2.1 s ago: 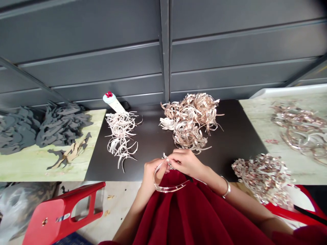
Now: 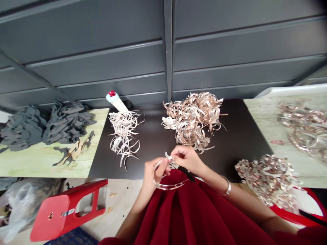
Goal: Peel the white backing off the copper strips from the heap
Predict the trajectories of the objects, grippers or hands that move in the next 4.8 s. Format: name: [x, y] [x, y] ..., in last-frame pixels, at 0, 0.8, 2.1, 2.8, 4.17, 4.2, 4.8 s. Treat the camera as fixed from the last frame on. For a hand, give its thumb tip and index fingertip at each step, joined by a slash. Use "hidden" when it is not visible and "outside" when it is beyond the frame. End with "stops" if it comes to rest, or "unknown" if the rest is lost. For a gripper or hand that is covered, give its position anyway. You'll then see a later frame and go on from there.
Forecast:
copper strip with white backing: [159, 186] [167, 153] [167, 154] [167, 159] [174, 154] [174, 154] [168, 158]
left hand: [168, 158]/[170, 167] [170, 164]/[174, 175] [174, 168]/[171, 154] [170, 171]/[169, 158] [171, 160]/[170, 159] [171, 161]/[170, 160] [170, 163]/[170, 169]
right hand: [173, 157]/[172, 161] [172, 164]/[177, 169] [174, 163]/[168, 159] [179, 162]/[167, 160] [186, 150]/[185, 153] [186, 149]/[186, 152] [171, 161]/[173, 156]

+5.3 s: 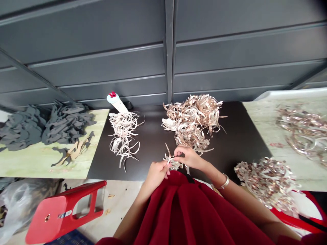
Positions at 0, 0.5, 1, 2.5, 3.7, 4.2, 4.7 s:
copper strip with white backing: [169, 159] [167, 160] [167, 158] [174, 157] [146, 168] [153, 192] [156, 192]
left hand: [169, 164]/[170, 174] [171, 165]/[171, 172] [174, 164]/[172, 154] [164, 158]/[166, 162] [160, 161]/[165, 175] [167, 161]/[171, 169] [166, 161]/[171, 167]
right hand: [174, 157]/[176, 158] [173, 163]/[169, 163] [176, 160]/[166, 152] [191, 152]/[190, 147] [173, 162]/[167, 164] [174, 161]/[170, 161] [173, 160]/[171, 162]

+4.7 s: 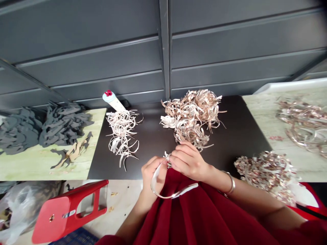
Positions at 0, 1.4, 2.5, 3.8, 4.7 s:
copper strip with white backing: [156, 193] [158, 198] [147, 159] [159, 146] [131, 144]
left hand: [165, 160]/[170, 166] [167, 162]/[172, 168] [165, 157]/[163, 169] [165, 173]/[170, 179] [128, 153]/[131, 154]
right hand: [173, 159]/[170, 161] [171, 156]/[173, 159] [168, 161]/[169, 166] [172, 166]/[173, 172] [172, 157]/[174, 160]

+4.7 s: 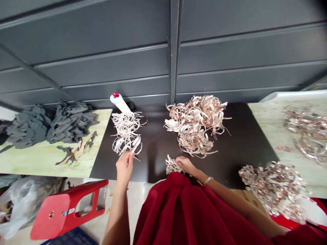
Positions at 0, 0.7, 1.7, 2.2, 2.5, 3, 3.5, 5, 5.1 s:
copper strip with white backing: [136, 146] [125, 150] hidden hidden hidden hidden hidden hidden hidden
copper strip with white backing: hidden hidden hidden hidden [178, 148] [170, 149] [168, 145] [167, 193] [168, 192]
left hand: [132, 154]/[135, 155] [127, 155]/[125, 154] [143, 161]/[145, 159] [154, 162]/[157, 160] [155, 164]/[158, 163] [169, 155]/[173, 155] [170, 157]/[168, 156] [171, 163]/[175, 171] [170, 162]/[175, 170]
right hand: [175, 161]/[177, 164] [175, 163]/[173, 163] [189, 155]/[190, 151] [180, 154]/[181, 151] [179, 154]/[181, 153] [172, 161]/[173, 166] [177, 156]/[175, 159] [177, 159]/[174, 164] [176, 159]/[173, 163]

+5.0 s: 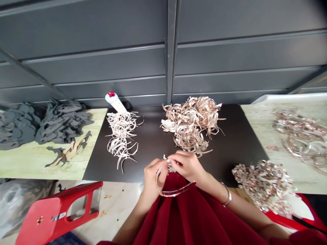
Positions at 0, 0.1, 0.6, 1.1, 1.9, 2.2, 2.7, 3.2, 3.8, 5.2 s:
copper strip with white backing: [162, 194] [163, 192] [166, 186] [165, 189] [157, 192] [153, 193] [162, 150] [166, 148] [169, 146] [166, 156]
left hand: [167, 163]/[171, 172] [166, 162]/[171, 170] [167, 164]/[169, 175] [165, 163]/[169, 168] [164, 163]/[166, 173] [168, 163]/[169, 171] [171, 165]/[164, 174] [169, 169]/[170, 180] [167, 168]/[169, 176] [174, 166]/[168, 153]
right hand: [173, 159]/[170, 165] [172, 159]/[169, 163] [169, 161]/[173, 169] [171, 160]/[167, 162] [169, 162]/[169, 162] [169, 164]/[171, 167] [169, 166]/[170, 169] [181, 167]/[177, 170] [169, 165]/[173, 171] [173, 165]/[164, 161]

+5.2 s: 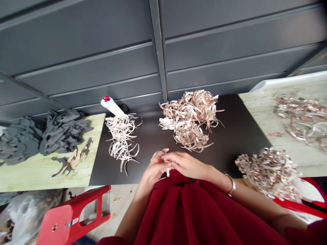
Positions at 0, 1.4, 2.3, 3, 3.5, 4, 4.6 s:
copper strip with white backing: [165, 155] [171, 163] [176, 157] [166, 159] stops
left hand: [173, 165]/[167, 151] [171, 179]/[174, 166] [167, 167]/[171, 172] [166, 165]/[170, 162] [169, 163]/[171, 155] [173, 164]/[174, 161] [170, 159]/[173, 165]
right hand: [172, 163]/[162, 161] [190, 153]/[191, 153] [199, 147]/[205, 146] [166, 161]/[170, 164] [169, 160]/[165, 162] [173, 156]/[169, 147] [175, 156]/[168, 147]

